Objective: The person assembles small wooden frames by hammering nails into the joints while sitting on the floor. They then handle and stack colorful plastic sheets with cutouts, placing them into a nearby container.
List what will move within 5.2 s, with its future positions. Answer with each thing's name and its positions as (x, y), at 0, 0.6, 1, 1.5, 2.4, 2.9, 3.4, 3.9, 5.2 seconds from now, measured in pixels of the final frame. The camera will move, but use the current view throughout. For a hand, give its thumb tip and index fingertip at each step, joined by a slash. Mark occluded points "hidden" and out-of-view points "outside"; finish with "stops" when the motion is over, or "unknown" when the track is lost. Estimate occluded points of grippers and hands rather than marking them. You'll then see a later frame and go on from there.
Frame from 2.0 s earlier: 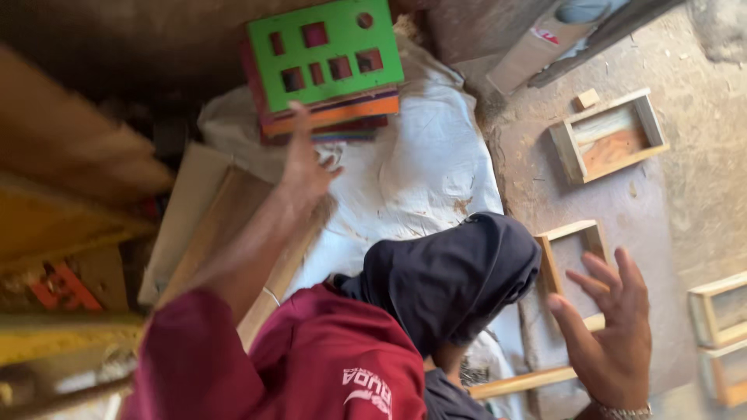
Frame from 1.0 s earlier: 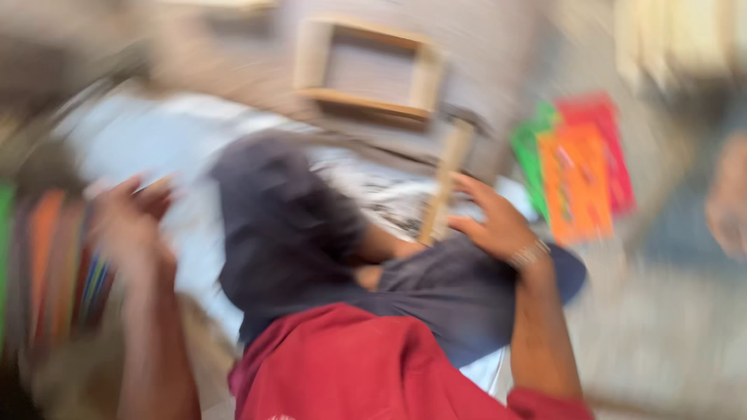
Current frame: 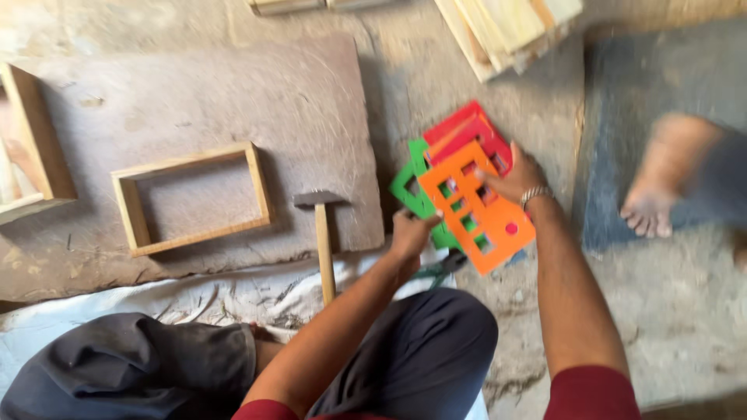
stack of colorful plastic cutout sheets, orange on top: (469, 196) (455, 208) (458, 210) (497, 187) (512, 209) (509, 189) (500, 190) (502, 182) (487, 171)
left hand: (441, 213)/(437, 204) (448, 218)/(429, 207) (448, 220)/(424, 211) (477, 218)/(433, 175) (497, 230)/(479, 162) (490, 213)/(472, 158) (491, 206)/(462, 145) (489, 200)/(457, 139) (479, 163)/(452, 150)
right hand: (479, 173)/(517, 137) (465, 186)/(485, 169) (465, 194)/(482, 175) (501, 207)/(523, 177) (514, 224)/(538, 183) (488, 216)/(502, 192) (479, 215)/(524, 184) (474, 216)/(499, 182) (478, 205)/(492, 189)

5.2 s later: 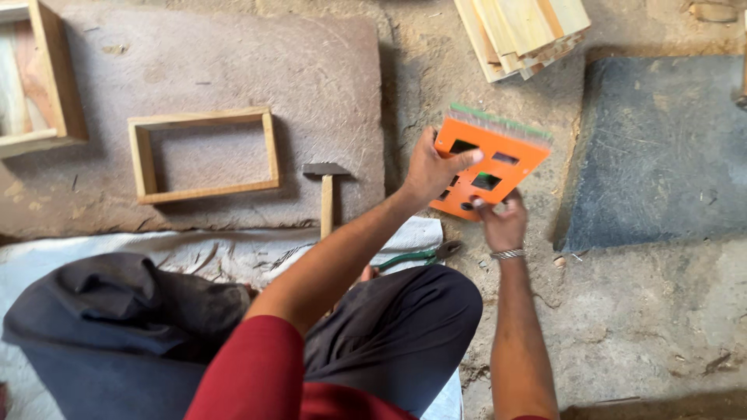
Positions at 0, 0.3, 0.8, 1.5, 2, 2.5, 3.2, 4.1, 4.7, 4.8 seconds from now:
stack of colorful plastic cutout sheets, orange on top: (486, 163) (431, 199) (213, 396) outside outside outside outside hidden hidden hidden
left hand: (479, 150)/(455, 138) (415, 164)/(417, 155) (204, 392)/(218, 338) outside outside outside outside (238, 297)/(221, 240) (248, 372)/(243, 360) (250, 372)/(244, 360)
right hand: (474, 197)/(488, 183) (467, 222)/(474, 201) (301, 357)/(297, 314) (163, 340)/(173, 339) (209, 324)/(216, 320) (229, 332)/(232, 324) (381, 355)/(393, 335) (475, 322)/(465, 314) (388, 360)/(399, 339) (390, 356)/(401, 335)

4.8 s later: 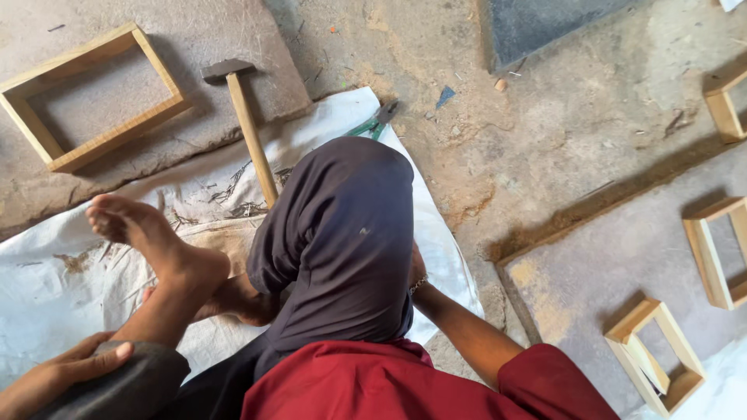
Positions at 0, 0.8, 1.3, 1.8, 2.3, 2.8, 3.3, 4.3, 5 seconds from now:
hammer with wooden handle: (250, 131) (250, 131) (250, 131) (250, 131) (269, 137) (271, 136) (271, 142) (235, 100) (235, 100)
left hand: (206, 311)/(202, 304) (276, 232)/(260, 227) (266, 249)/(248, 237) (176, 243)/(168, 230) (226, 207)/(225, 202) (228, 210)/(231, 208) (75, 125)/(50, 107) (76, 82)/(41, 34) (75, 85)/(35, 40)
right hand: (366, 260)/(373, 237) (375, 267)/(383, 237) (379, 232)/(384, 213) (383, 187)/(389, 191) (278, 195)/(297, 158) (271, 198)/(288, 162) (270, 204)/(290, 169) (99, 84)/(118, 17) (89, 82)/(112, 18)

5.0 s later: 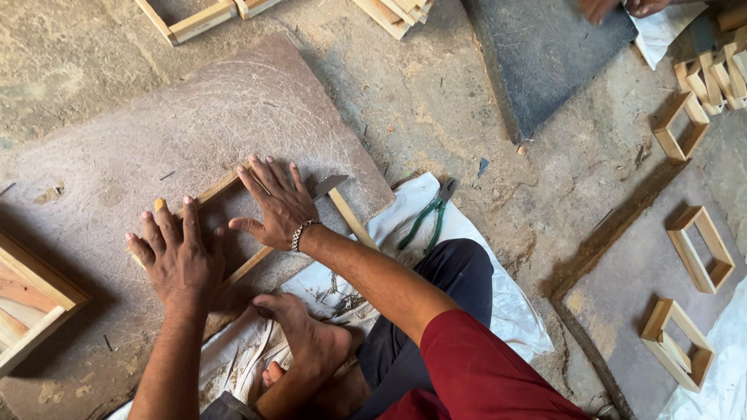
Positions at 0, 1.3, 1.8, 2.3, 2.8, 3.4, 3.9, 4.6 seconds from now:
left hand: (224, 229)/(189, 198) (219, 228)/(180, 198) (218, 229)/(178, 198) (218, 228)/(176, 197) (216, 232)/(177, 202) (297, 287)/(258, 287) (327, 280)/(273, 281) (381, 336)/(362, 323)
right hand: (236, 224)/(247, 165) (227, 225)/(238, 163) (226, 225)/(236, 163) (225, 225)/(235, 163) (222, 229)/(234, 164) (373, 264)/(393, 221) (423, 286)/(447, 255) (487, 305)/(505, 286)

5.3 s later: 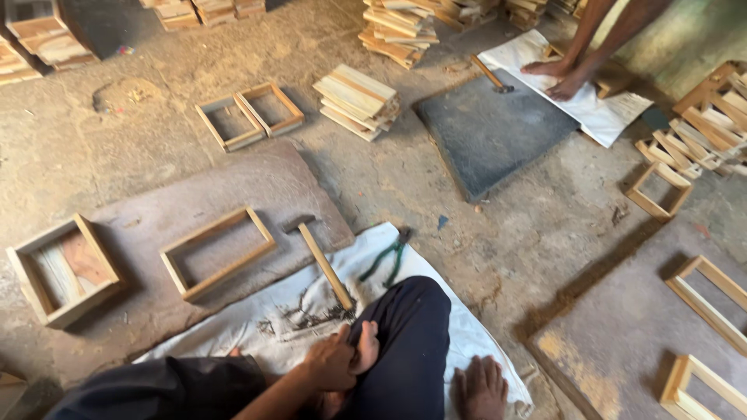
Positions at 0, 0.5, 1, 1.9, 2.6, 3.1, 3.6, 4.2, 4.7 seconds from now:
hammer with wooden handle: (323, 262) (323, 262) (323, 262) (323, 262) (296, 288) (280, 286) (284, 298) (315, 314) (312, 325)
wooden box with plank bottom: (67, 270) (67, 270) (67, 270) (67, 270) (67, 270) (67, 270) (67, 270) (19, 281) (83, 283)
left hand: (350, 378)/(350, 371) (348, 400)/(346, 391) (266, 343)/(251, 315) (229, 267)/(191, 241) (215, 260)/(188, 245) (208, 260)/(178, 240) (211, 265)/(181, 241) (89, 319)/(77, 301) (104, 338)/(111, 325)
right hand: (457, 366)/(479, 349) (446, 334)/(466, 325) (400, 345)/(429, 322) (391, 331)/(411, 315) (298, 303)/(294, 301) (282, 320)/(292, 294) (287, 329)/(299, 304) (306, 336)/(318, 314) (331, 370)/(337, 360)

